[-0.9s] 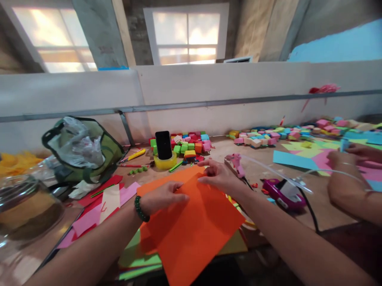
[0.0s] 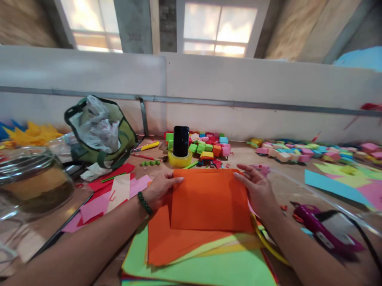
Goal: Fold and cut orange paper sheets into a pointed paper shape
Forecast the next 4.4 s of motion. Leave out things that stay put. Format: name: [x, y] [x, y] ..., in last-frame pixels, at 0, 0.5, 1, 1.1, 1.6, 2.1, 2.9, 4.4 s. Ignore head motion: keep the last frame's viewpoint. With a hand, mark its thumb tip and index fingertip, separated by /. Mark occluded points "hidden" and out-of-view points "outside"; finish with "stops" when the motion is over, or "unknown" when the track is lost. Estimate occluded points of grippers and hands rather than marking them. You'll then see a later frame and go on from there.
orange paper sheet: [210, 200] [209, 200] [205, 196] [205, 197] [197, 197] [205, 193] [206, 195] [205, 181]
left hand: [187, 180]/[185, 179] [187, 181]/[184, 179] [184, 179]/[183, 173] [184, 180]/[183, 173] [181, 177]/[178, 167] [182, 172]/[184, 169] [181, 172]/[178, 174] [190, 181]/[190, 176]
right hand: [234, 175]/[238, 166] [234, 175]/[238, 167] [237, 173]/[241, 167] [238, 172]/[241, 167] [228, 179]/[232, 170] [240, 173]/[244, 163] [244, 173]/[246, 164] [226, 183]/[229, 168]

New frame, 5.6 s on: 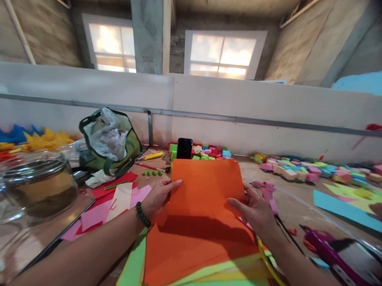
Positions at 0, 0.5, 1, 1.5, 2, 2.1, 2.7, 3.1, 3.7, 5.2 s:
orange paper sheet: [206, 189] [207, 189] [207, 189] [210, 206] [208, 210] [207, 210] [206, 210] [207, 210] [205, 211] [186, 216]
right hand: [229, 198]/[230, 185] [229, 199]/[231, 186] [230, 200]/[228, 187] [241, 189]/[241, 189] [238, 190]/[238, 190] [238, 190]/[238, 191] [241, 188]/[239, 192] [240, 188]/[238, 191] [239, 188]/[237, 190] [209, 204]/[213, 206]

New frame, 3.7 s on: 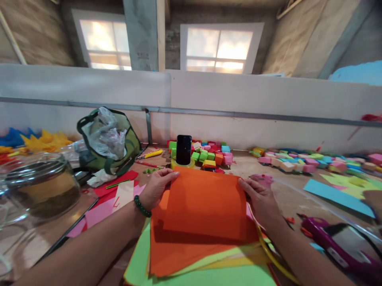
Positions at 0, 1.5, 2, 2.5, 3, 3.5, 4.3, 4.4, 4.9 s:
orange paper sheet: [206, 204] [187, 209] [187, 210] [187, 209] [188, 209] [191, 212] stops
left hand: [181, 174]/[175, 177] [208, 227]/[211, 219] [209, 247]/[218, 236] [199, 251]/[207, 242] [190, 250]/[200, 251] [194, 252]/[188, 243] [195, 253]/[189, 245] [194, 254]/[192, 245] [178, 255]/[187, 253]
right hand: [238, 181]/[236, 183] [209, 198]/[214, 200] [210, 198]/[215, 201] [211, 199]/[214, 201] [211, 198]/[214, 198] [210, 259]/[200, 260] [217, 269]/[214, 268] [226, 269]/[222, 267] [238, 268]/[227, 264]

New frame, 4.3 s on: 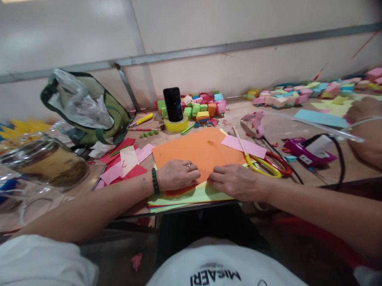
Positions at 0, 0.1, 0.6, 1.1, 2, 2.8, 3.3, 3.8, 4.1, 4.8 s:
orange paper sheet: [191, 158] [192, 158] [193, 158] [192, 160] [194, 159] [196, 159] [192, 160] [194, 167] [198, 168] [196, 164]
left hand: [198, 180]/[194, 177] [198, 181]/[196, 177] [186, 184]/[193, 182] [159, 199]/[174, 188] [177, 203]/[174, 186] [172, 154]/[165, 146] [172, 158]/[165, 154] [172, 153]/[176, 147] [174, 148]/[172, 151] [170, 147]/[164, 151]
right hand: [216, 185]/[215, 186] [223, 184]/[220, 184] [232, 181]/[224, 182] [241, 181]/[231, 182] [224, 182]/[213, 185] [243, 182]/[226, 182] [232, 167]/[223, 166] [220, 143]/[221, 132] [228, 140]/[227, 134] [237, 137]/[236, 129]

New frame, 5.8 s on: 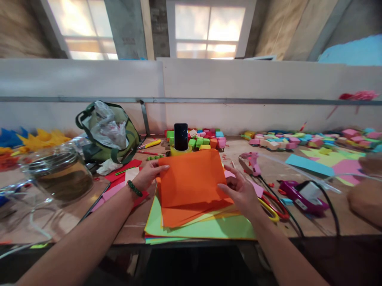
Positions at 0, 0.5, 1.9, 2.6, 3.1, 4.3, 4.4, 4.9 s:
orange paper sheet: [192, 179] [189, 187] [200, 186] [196, 190] [197, 193] [206, 200] [207, 200] [210, 204]
green utility knife: hidden hidden [271, 206] [270, 223] [294, 227] [286, 225] [277, 225] [281, 229]
left hand: [173, 167]/[171, 162] [195, 202]/[203, 188] [211, 209]/[214, 201] [207, 194]/[204, 182] [205, 188]/[198, 172] [218, 183]/[207, 182] [219, 184]/[208, 182] [224, 187]/[214, 184]
right hand: [219, 183]/[223, 167] [219, 191]/[213, 178] [270, 213]/[261, 210] [282, 232]/[284, 238] [332, 255]/[312, 236] [316, 245]/[302, 232] [307, 242]/[294, 230] [313, 246]/[302, 235]

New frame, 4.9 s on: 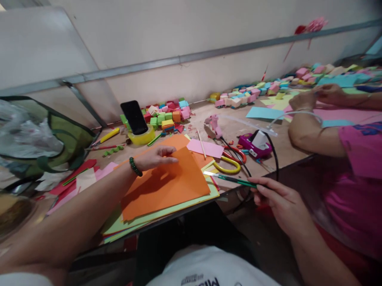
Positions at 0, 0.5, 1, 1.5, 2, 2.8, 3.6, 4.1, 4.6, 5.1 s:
orange paper sheet: [164, 183] [163, 178] [161, 173] [161, 173] [160, 170] hidden [160, 173] [158, 172] [162, 173] [165, 174]
green utility knife: [234, 180] [232, 193] [228, 196] [228, 198] [227, 192] [223, 194] [218, 195] [210, 199] [219, 195] [212, 200]
left hand: [179, 160]/[172, 160] [185, 170]/[189, 154] [188, 190]/[198, 174] [188, 188]/[197, 174] [189, 182]/[197, 169] unknown
right hand: [256, 187]/[250, 180] [246, 191]/[241, 190] [241, 195]/[238, 195] [242, 196]/[239, 198] [239, 192]/[236, 191] [238, 192]/[234, 193] [231, 193]/[228, 195] [221, 198]/[219, 199] [229, 195]/[227, 195] [222, 199]/[222, 199]

